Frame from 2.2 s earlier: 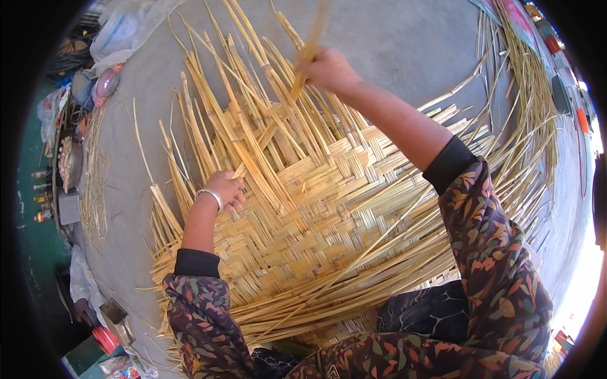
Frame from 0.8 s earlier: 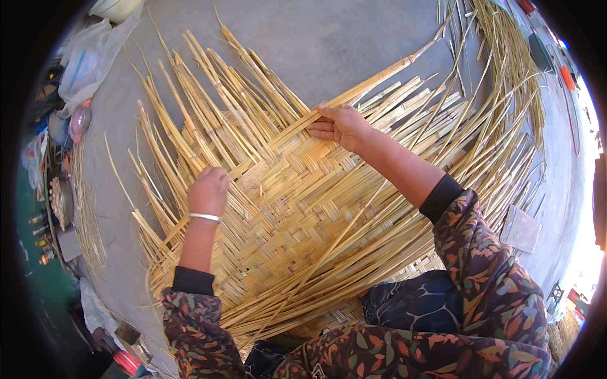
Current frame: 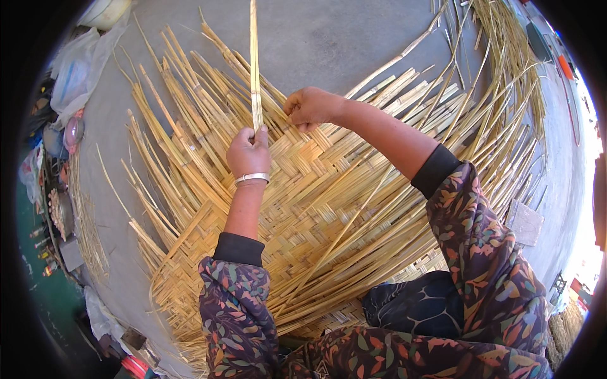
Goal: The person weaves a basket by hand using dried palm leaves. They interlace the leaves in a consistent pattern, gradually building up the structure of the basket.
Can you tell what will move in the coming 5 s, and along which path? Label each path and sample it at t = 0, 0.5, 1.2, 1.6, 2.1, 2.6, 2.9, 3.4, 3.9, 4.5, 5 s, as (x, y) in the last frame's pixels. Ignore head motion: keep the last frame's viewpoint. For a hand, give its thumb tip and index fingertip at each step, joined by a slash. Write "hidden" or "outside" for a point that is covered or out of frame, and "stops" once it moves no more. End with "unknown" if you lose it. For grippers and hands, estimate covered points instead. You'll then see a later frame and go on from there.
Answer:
right hand: (288, 122)/(289, 120) (300, 130)/(298, 132) (293, 121)/(295, 125) (282, 116)/(291, 127) (292, 115)/(299, 116) (289, 120)/(291, 111) (291, 117)/(282, 104) (282, 113)/(286, 114) (267, 98)/(266, 95) (268, 110)/(272, 109) (261, 115)/(265, 111)

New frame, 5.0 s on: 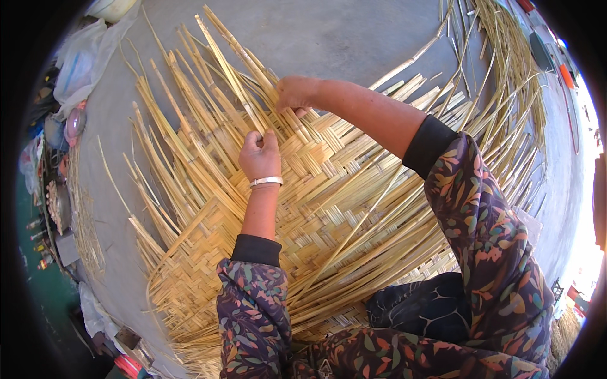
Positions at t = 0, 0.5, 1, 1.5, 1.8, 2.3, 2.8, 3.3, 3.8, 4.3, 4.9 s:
long flat dried leaf strip: (259, 127) (258, 128) (261, 127) (279, 124) (295, 120) (290, 124) (280, 139) (281, 138) (274, 142) (285, 133) (270, 151)
left hand: (269, 130)/(267, 145) (269, 129)/(268, 143) (271, 131)/(269, 142) (279, 136)/(276, 132) (275, 136)/(274, 131) (201, 186)/(198, 185) (200, 201)/(193, 216) (194, 206)/(184, 220) (188, 210)/(180, 223) (206, 191)/(200, 203) (216, 197)/(208, 208)
right hand: (273, 113)/(276, 110) (275, 116)/(274, 111) (276, 117)/(276, 112) (283, 97)/(279, 91) (318, 97)/(311, 91) (319, 95)/(320, 95) (320, 100)/(331, 102) (309, 106)/(318, 107) (301, 109)/(311, 110) (334, 92)/(344, 94) (310, 113)/(321, 111)

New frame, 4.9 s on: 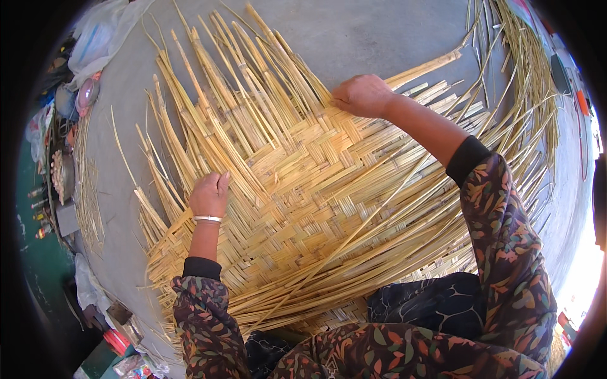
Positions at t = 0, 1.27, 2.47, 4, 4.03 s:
long flat dried leaf strip: (289, 135) (300, 128) (259, 152) hidden hidden
left hand: (227, 175)/(219, 186) (292, 142)/(276, 144) (178, 207)/(191, 206) (100, 265)/(106, 261) (106, 266)/(112, 262)
right hand: (334, 102)/(345, 101) (332, 102)/(342, 102) (326, 134)/(305, 130) (322, 113)/(309, 101) (300, 118)/(288, 106)

